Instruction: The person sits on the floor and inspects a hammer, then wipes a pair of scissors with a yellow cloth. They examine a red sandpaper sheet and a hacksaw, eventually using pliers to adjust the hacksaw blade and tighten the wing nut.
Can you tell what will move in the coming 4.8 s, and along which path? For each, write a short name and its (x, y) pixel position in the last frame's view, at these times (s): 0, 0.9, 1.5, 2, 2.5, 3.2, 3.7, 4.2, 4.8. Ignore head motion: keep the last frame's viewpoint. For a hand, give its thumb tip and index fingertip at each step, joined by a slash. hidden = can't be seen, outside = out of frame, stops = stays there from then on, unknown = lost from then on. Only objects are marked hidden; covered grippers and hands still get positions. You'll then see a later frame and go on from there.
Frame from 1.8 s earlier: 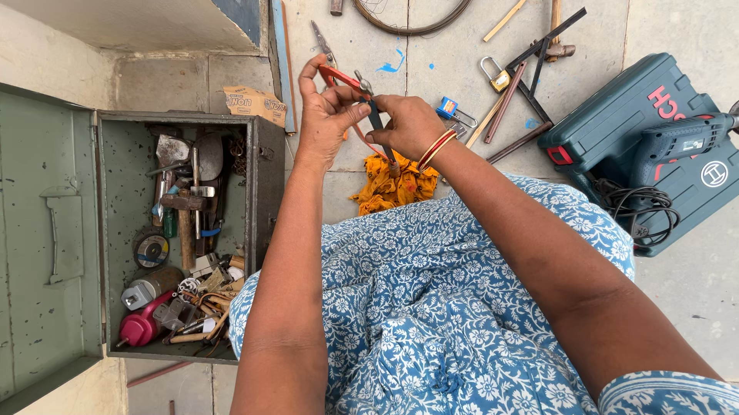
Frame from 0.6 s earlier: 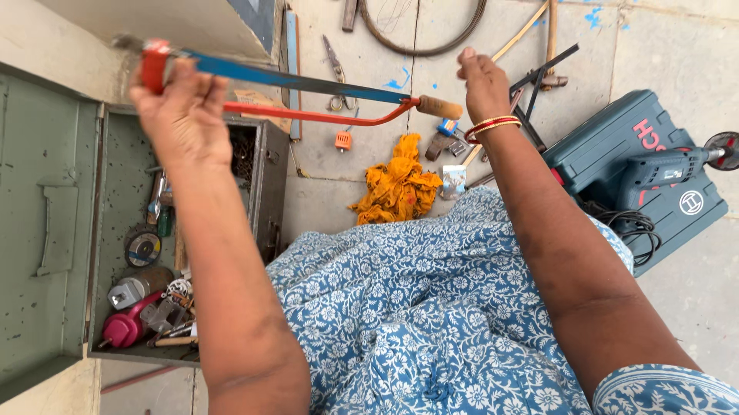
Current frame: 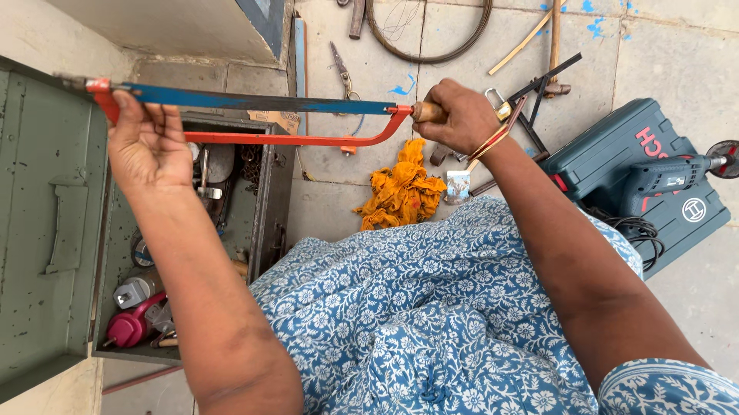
orange hacksaw with blue blade and wooden handle: (260, 129) (252, 86) (242, 87) (237, 90) (236, 85) (249, 151) (257, 169) (269, 169) (277, 167)
left hand: (121, 92)/(122, 92) (98, 159)/(63, 127) (93, 165)/(57, 140) (93, 161)/(65, 137) (94, 172)/(53, 156) (97, 109)/(97, 127) (110, 78)/(83, 96) (120, 73)/(101, 106) (161, 82)/(130, 102)
right hand: (414, 129)/(432, 108) (456, 102)/(491, 76) (441, 100)/(479, 75) (434, 103)/(473, 74) (438, 101)/(480, 72) (415, 102)/(421, 67) (417, 106)/(422, 102) (419, 112)/(426, 130) (413, 122)/(423, 141)

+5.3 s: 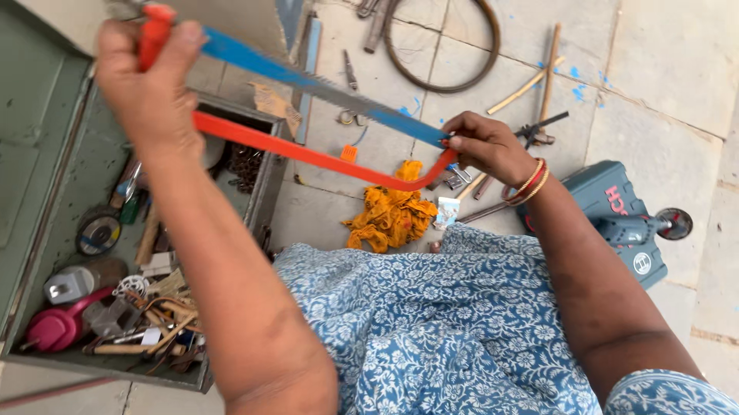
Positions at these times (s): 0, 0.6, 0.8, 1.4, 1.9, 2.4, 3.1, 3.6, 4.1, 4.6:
orange hacksaw with blue blade and wooden handle: (312, 152) (307, 165) (306, 166) (304, 169) (302, 174) (303, 174) (305, 175) (304, 169) (313, 172) (325, 181)
left hand: (193, 26)/(158, 38) (138, 47)/(140, 66) (140, 48)/(140, 60) (133, 50)/(137, 62) (130, 58)/(127, 73) (128, 55)/(126, 78) (124, 60)/(127, 79) (162, 37)/(129, 21) (164, 54)/(151, 32) (183, 46)/(167, 25)
right hand: (452, 140)/(443, 139) (443, 157)/(434, 168) (445, 160)/(431, 168) (446, 162)/(430, 165) (443, 166)/(431, 177) (442, 169)/(431, 180) (449, 173)/(432, 177) (449, 176)/(437, 180) (456, 172)/(448, 179) (450, 173)/(438, 184)

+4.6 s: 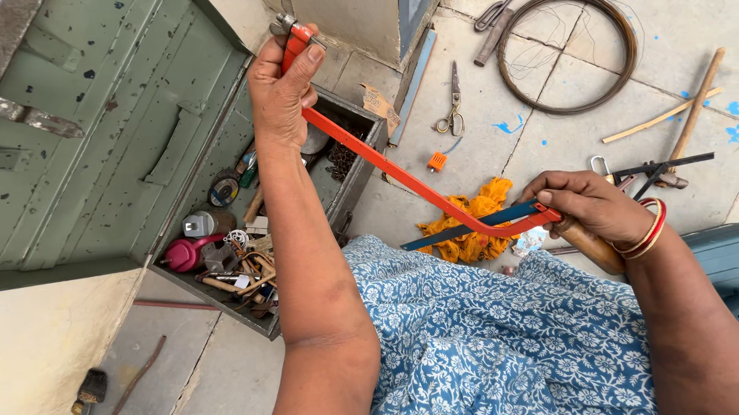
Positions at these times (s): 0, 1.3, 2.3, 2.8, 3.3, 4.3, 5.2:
orange hacksaw with blue blade and wooden handle: (410, 182) (400, 167) (396, 163) (432, 182) (446, 176) (461, 152) (462, 154)
left hand: (317, 51)/(308, 33) (310, 35)/(296, 37) (288, 44)/(276, 38) (432, 77)/(411, 55) (474, 105)/(460, 72) (463, 106)/(450, 73) (418, 117)/(406, 76)
right hand: (541, 197)/(526, 206) (532, 181)/(521, 187) (532, 188)/(521, 189) (466, 219)/(475, 238) (467, 200)/(463, 218) (493, 154)/(504, 146) (497, 166)/(506, 157)

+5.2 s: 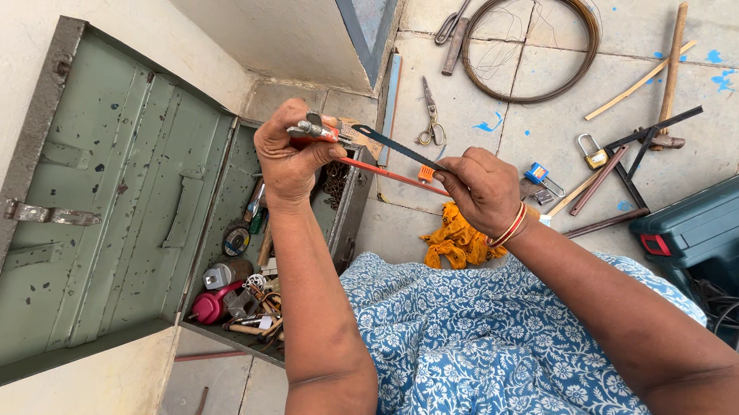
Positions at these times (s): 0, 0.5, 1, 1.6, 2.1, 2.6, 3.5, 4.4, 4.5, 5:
orange hacksaw with blue blade and wooden handle: (395, 175) (395, 176) (397, 180) (385, 193) (399, 177) (412, 172) (408, 165) (412, 157) (409, 157) (408, 151)
left hand: (342, 153)/(317, 121) (340, 151)/(315, 117) (351, 146)/(329, 115) (394, 150)/(390, 122) (416, 168)/(419, 147) (408, 161)/(412, 147) (414, 182)/(412, 153) (400, 172)/(410, 145) (402, 172)/(409, 135) (394, 154)/(376, 126)
right hand: (437, 176)/(442, 166) (434, 178)/(440, 169) (431, 178)/(437, 169) (420, 175)/(424, 163) (423, 173)/(431, 171) (420, 171)/(430, 168) (416, 174)/(424, 171) (414, 176)/(422, 174) (414, 175)/(423, 172) (421, 166)/(431, 165)

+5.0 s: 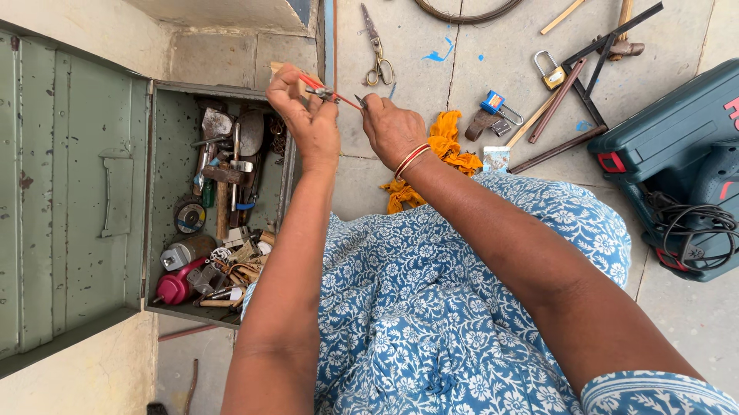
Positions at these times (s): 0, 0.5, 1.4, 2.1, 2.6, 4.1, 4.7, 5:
orange hacksaw with blue blade and wooden handle: (344, 100) (355, 90) (368, 86) (370, 81) (368, 81) (365, 84) (359, 97) (360, 121)
left hand: (329, 106)/(297, 76) (349, 95)/(340, 53) (360, 93)/(361, 53) (379, 97)/(375, 60) (368, 95)/(367, 57) (367, 100)/(368, 57) (365, 108)/(360, 77) (360, 106)/(356, 90)
right hand: (364, 114)/(374, 111) (371, 112)/(382, 108) (375, 109)/(385, 107) (377, 102)/(390, 101) (377, 105)/(380, 91) (373, 104)/(379, 97) (373, 109)/(375, 103) (362, 110)/(368, 105)

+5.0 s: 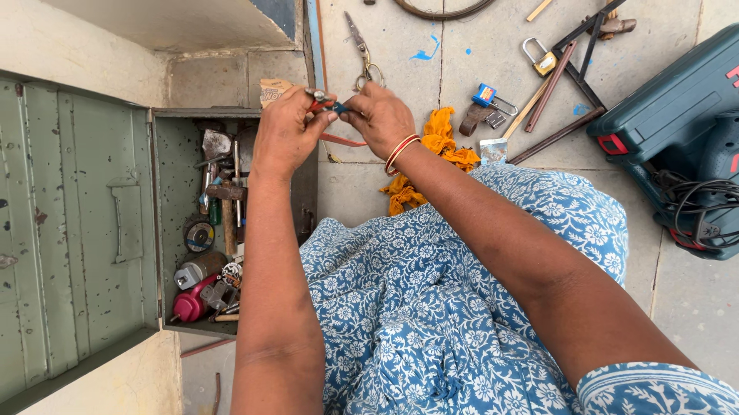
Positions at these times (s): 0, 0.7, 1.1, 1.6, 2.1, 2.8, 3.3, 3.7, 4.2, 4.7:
orange hacksaw with blue blade and wooden handle: (339, 129) (458, 112) (457, 118) (412, 96) (413, 96) (412, 89) (413, 87) (413, 90) (414, 85) (412, 93)
left hand: (336, 115)/(331, 99) (314, 106)/(309, 91) (316, 103)/(309, 89) (307, 123)/(297, 102) (327, 122)/(305, 109) (320, 131)/(302, 120) (326, 135)/(306, 116) (311, 123)/(298, 116) (315, 126)/(300, 121) (321, 121)/(304, 119)
right hand: (342, 117)/(348, 112) (342, 83)/(354, 76) (344, 100)/(346, 82) (354, 107)/(357, 94) (353, 111)/(352, 101) (359, 105)/(358, 94) (351, 102)/(358, 93) (351, 107)/(354, 95) stops

